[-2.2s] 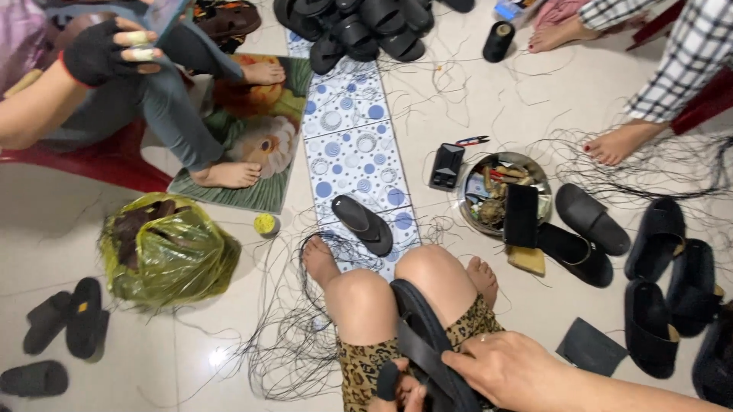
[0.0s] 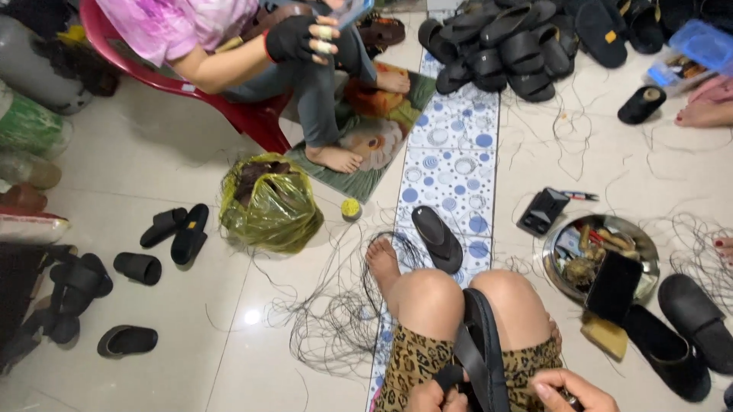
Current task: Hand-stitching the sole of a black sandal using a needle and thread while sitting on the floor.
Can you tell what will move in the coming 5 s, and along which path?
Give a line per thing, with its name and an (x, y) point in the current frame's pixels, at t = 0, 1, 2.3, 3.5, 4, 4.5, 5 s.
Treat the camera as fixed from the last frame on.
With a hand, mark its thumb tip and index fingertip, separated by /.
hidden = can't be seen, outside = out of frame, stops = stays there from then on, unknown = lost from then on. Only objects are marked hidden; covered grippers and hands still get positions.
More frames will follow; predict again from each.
stitching awl needle: hidden (567, 395) hidden (499, 384) hidden hidden hidden
left hand: (462, 392)/(470, 377) (442, 369)/(446, 357) (411, 313)/(409, 302) (489, 411)/(463, 331) (498, 411)/(469, 334) outside outside

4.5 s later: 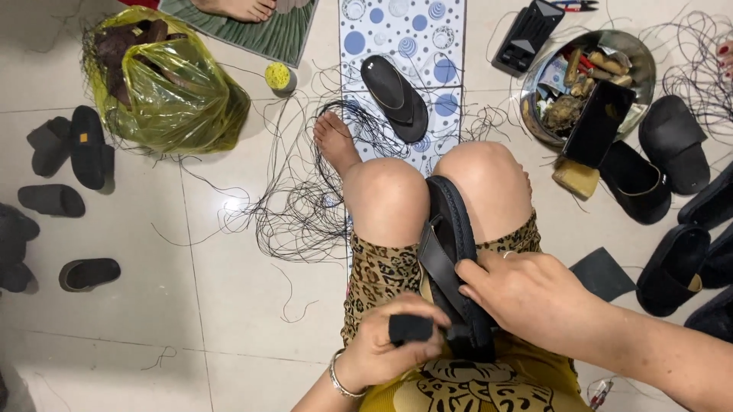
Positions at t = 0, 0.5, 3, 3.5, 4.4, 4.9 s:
left hand: (439, 340)/(436, 334) (420, 351)/(424, 339) unknown

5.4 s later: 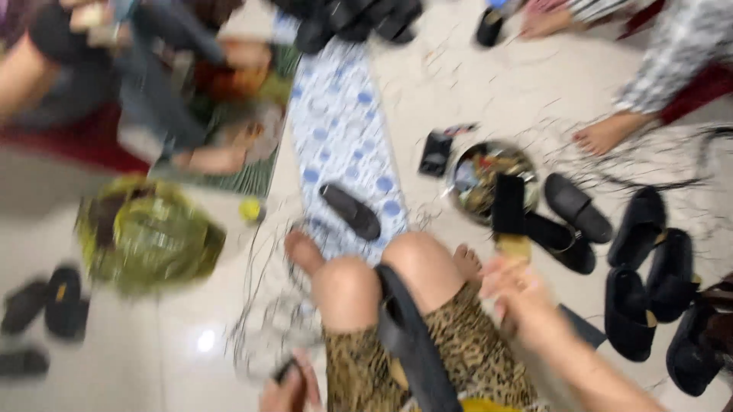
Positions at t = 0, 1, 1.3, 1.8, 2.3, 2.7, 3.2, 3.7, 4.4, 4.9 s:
stitching awl needle: hidden (432, 349) (431, 348) (430, 347) (510, 332) (482, 367) hidden hidden hidden hidden
left hand: (294, 362)/(314, 396) (434, 386)/(384, 325) (432, 385)/(379, 327) (386, 369)/(390, 359) (387, 371)/(378, 351) (339, 371)/(328, 355) (338, 383)/(342, 378) (396, 395)/outside outside outside/(356, 401)
right hand: (493, 300)/(490, 282) (478, 354)/(433, 342) (430, 354)/(437, 343) (437, 357)/(430, 343) (533, 338)/(498, 311) (458, 385)/(466, 397) (575, 246)/(566, 245) (500, 297)/(489, 282) (442, 340)/(434, 366) (463, 286)/(473, 318)

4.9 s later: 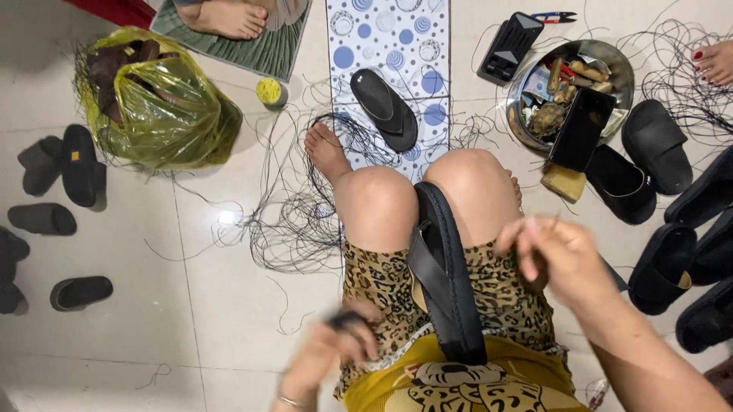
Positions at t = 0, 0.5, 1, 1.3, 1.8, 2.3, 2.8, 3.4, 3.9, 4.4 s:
stitching awl needle: hidden (592, 228) (472, 278) (470, 279) (461, 273) stops
left hand: (332, 339)/(372, 318) (283, 242)/(300, 242) (430, 331)/(435, 312) (433, 326)/(439, 316) (449, 321)/(446, 310) (446, 310)/(444, 289) (435, 305)/(442, 287) (443, 304)/(442, 287) (437, 303)/(442, 288) (451, 317)/(442, 292)
right hand: (525, 227)/(526, 265) (543, 232)/(541, 208) (501, 301)/(468, 268) (506, 301)/(468, 272) (473, 289)/(465, 269) (469, 280)/(466, 266) stops

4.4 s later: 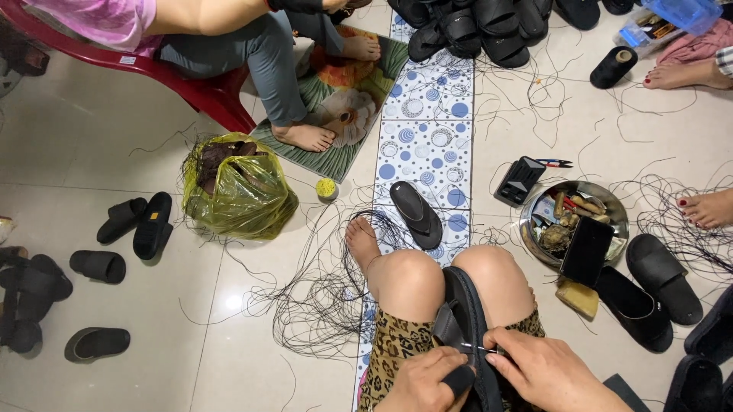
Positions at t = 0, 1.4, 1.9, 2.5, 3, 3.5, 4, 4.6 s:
black thong sandal: (466, 342) (471, 351) (473, 351) (474, 349) (470, 343) (475, 358) stops
stitching awl needle: (483, 349) (479, 351) (488, 351) (490, 352) (572, 371) (521, 355) (522, 371) (523, 379)
black stitching thread: hidden hidden (466, 346) (469, 344) (510, 356) (501, 338) (499, 354) (496, 353)
left hand: (474, 383)/(466, 359) (469, 376)/(474, 367) (459, 351)/(456, 330) (464, 352)/(465, 309) (448, 351)/(454, 317) (498, 366)/(465, 360) (491, 374)/(462, 365) (487, 364)/(459, 361)
right hand: (491, 355)/(490, 347) (490, 363)/(491, 350) (491, 360)/(484, 330) (492, 360)/(484, 330) (559, 375)/(530, 342) (516, 343)/(503, 354) (507, 351)/(503, 366) (503, 354)/(500, 370)

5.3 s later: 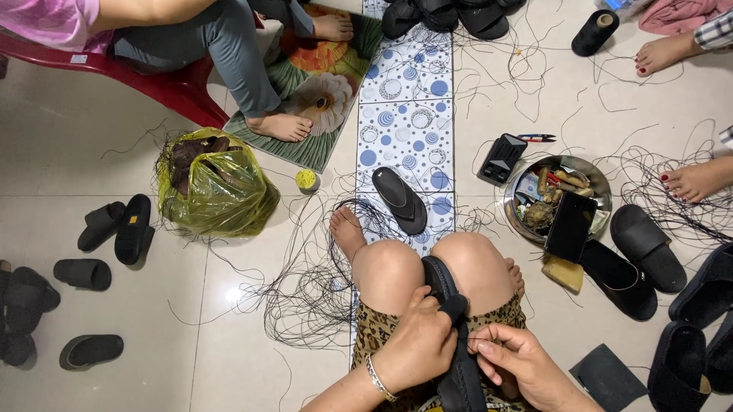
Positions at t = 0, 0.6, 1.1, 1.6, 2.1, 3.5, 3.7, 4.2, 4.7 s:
stitching awl needle: (499, 366) (499, 368) (499, 368) (499, 366) (498, 367) (500, 369) (499, 367) (501, 374) (478, 362)
black stitching thread: (470, 341) (469, 339) (469, 340) (469, 337) (470, 337) (480, 339) (479, 339) (473, 356) (456, 346)
left hand: (453, 330)/(437, 344) (447, 336)/(441, 340) (450, 334)/(441, 338) (449, 320)/(457, 316) (470, 331)/(441, 337) (462, 332)/(456, 338) (459, 336)/(458, 334) (448, 336)/(448, 310) (455, 351)/(458, 321)
right hand: (479, 342)/(469, 350) (477, 341)/(469, 349) (476, 340)/(469, 350) (476, 340)/(471, 352) (476, 339)/(468, 350) (479, 340)/(486, 355) (482, 341)/(476, 351) (483, 355)/(501, 380) (454, 356)/(446, 348)

